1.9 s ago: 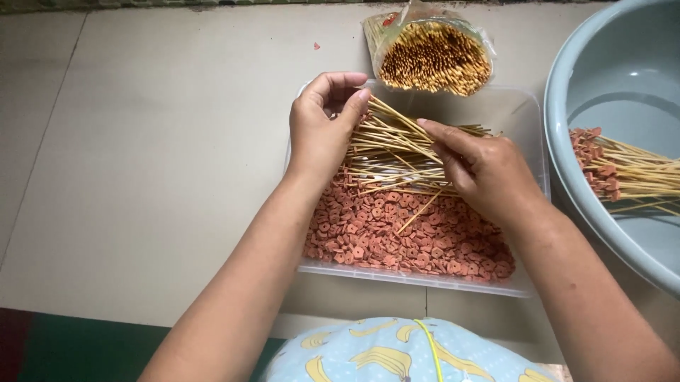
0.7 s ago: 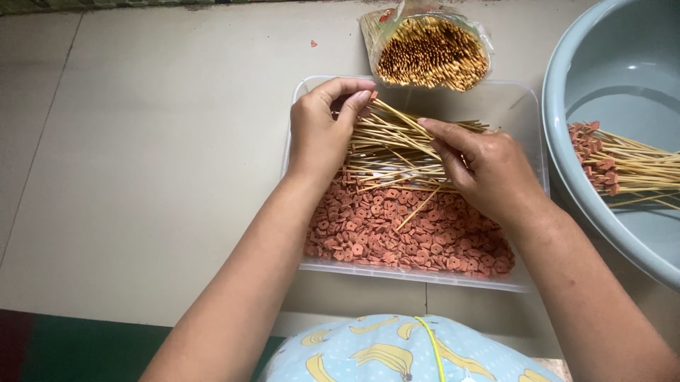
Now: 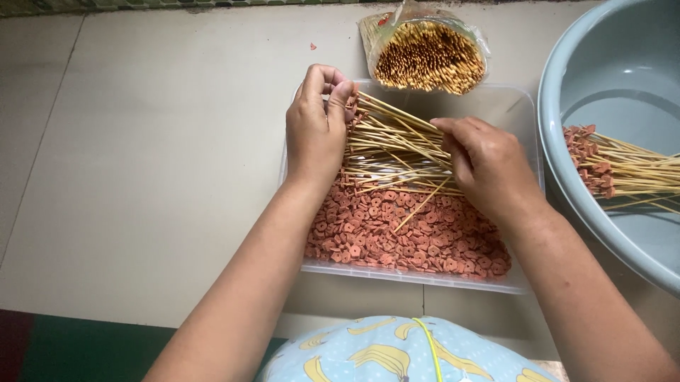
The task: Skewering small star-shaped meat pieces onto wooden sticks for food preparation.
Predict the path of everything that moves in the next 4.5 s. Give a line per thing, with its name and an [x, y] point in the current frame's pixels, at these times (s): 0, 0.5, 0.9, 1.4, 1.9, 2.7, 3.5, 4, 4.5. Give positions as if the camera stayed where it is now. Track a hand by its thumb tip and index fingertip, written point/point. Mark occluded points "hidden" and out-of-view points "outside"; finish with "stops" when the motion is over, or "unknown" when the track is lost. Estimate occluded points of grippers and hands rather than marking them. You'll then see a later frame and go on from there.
left hand: [346, 82]/[348, 90] [345, 83]/[344, 104] [349, 84]/[344, 122] [321, 84]/[330, 99] [367, 97]/[373, 93] [410, 52]/[414, 30] [407, 25]/[406, 26] [422, 8]/[419, 8] outside/[422, 29]
right hand: [454, 142]/[434, 122] [458, 145]/[434, 115] [457, 138]/[443, 136] [458, 153]/[436, 146] [441, 161]/[433, 146] [449, 160]/[426, 130] [445, 150]/[422, 124] [446, 150]/[423, 120] [460, 119]/[442, 105]

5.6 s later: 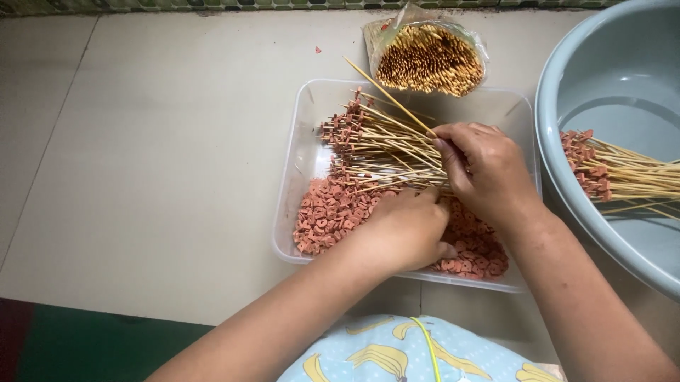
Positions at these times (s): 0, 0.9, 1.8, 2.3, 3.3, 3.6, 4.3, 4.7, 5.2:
left hand: [451, 249]/[435, 218] [385, 117]/[398, 125] [455, 268]/[432, 250] [445, 266]/[433, 266] [426, 266]/[424, 262] [438, 268]/[433, 263] [457, 263]/[450, 255] [424, 144]/[425, 144] [353, 82]/[356, 84]
right hand: [440, 140]/[433, 137] [444, 130]/[439, 133] [440, 134]/[436, 134] [441, 135]/[435, 134] [440, 136]/[435, 136] [441, 136]/[436, 137] [439, 137]/[434, 136] [442, 135]/[435, 133] [457, 144]/[433, 113]

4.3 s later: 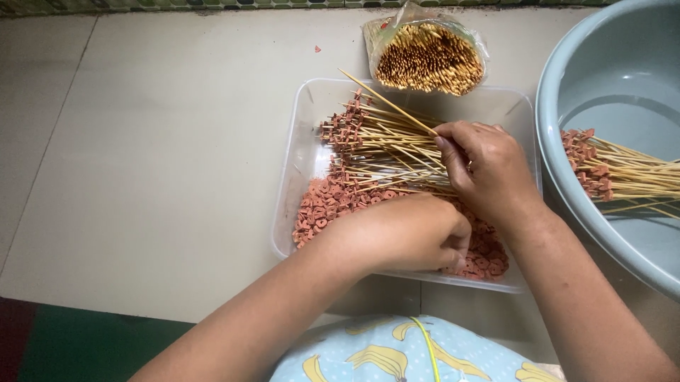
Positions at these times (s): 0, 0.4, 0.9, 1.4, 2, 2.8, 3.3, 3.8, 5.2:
wooden skewer: [393, 106] [395, 107] [396, 97] [396, 102] [397, 104] [402, 104] [415, 114] [412, 119] hidden
small star-shaped meat piece: hidden hidden [355, 76] [348, 72] [345, 73] [355, 77] [364, 100] [358, 100] hidden
left hand: [457, 263]/[450, 256] [425, 143]/[426, 144] [353, 82]/[357, 84] [343, 76]/[347, 78] [342, 76]/[343, 78] [352, 80]/[354, 76] [360, 96]/[361, 91] [356, 128]/[359, 123] [384, 39]/[392, 42]
right hand: [440, 137]/[435, 136] [443, 135]/[436, 132] [458, 144]/[433, 113] [455, 145]/[431, 117] [459, 146]/[431, 119] [463, 146]/[435, 118] [465, 133]/[457, 127] [451, 154]/[444, 141] [447, 148]/[433, 139]

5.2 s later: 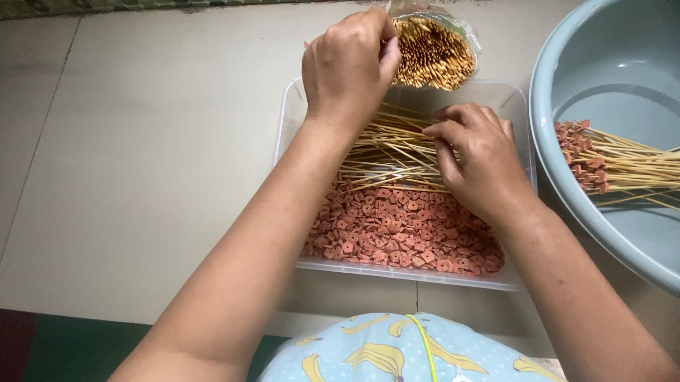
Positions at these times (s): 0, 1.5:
left hand: [377, 36]/[385, 39] outside/[338, 10]
right hand: [442, 145]/[428, 135] [451, 121]/[467, 75]

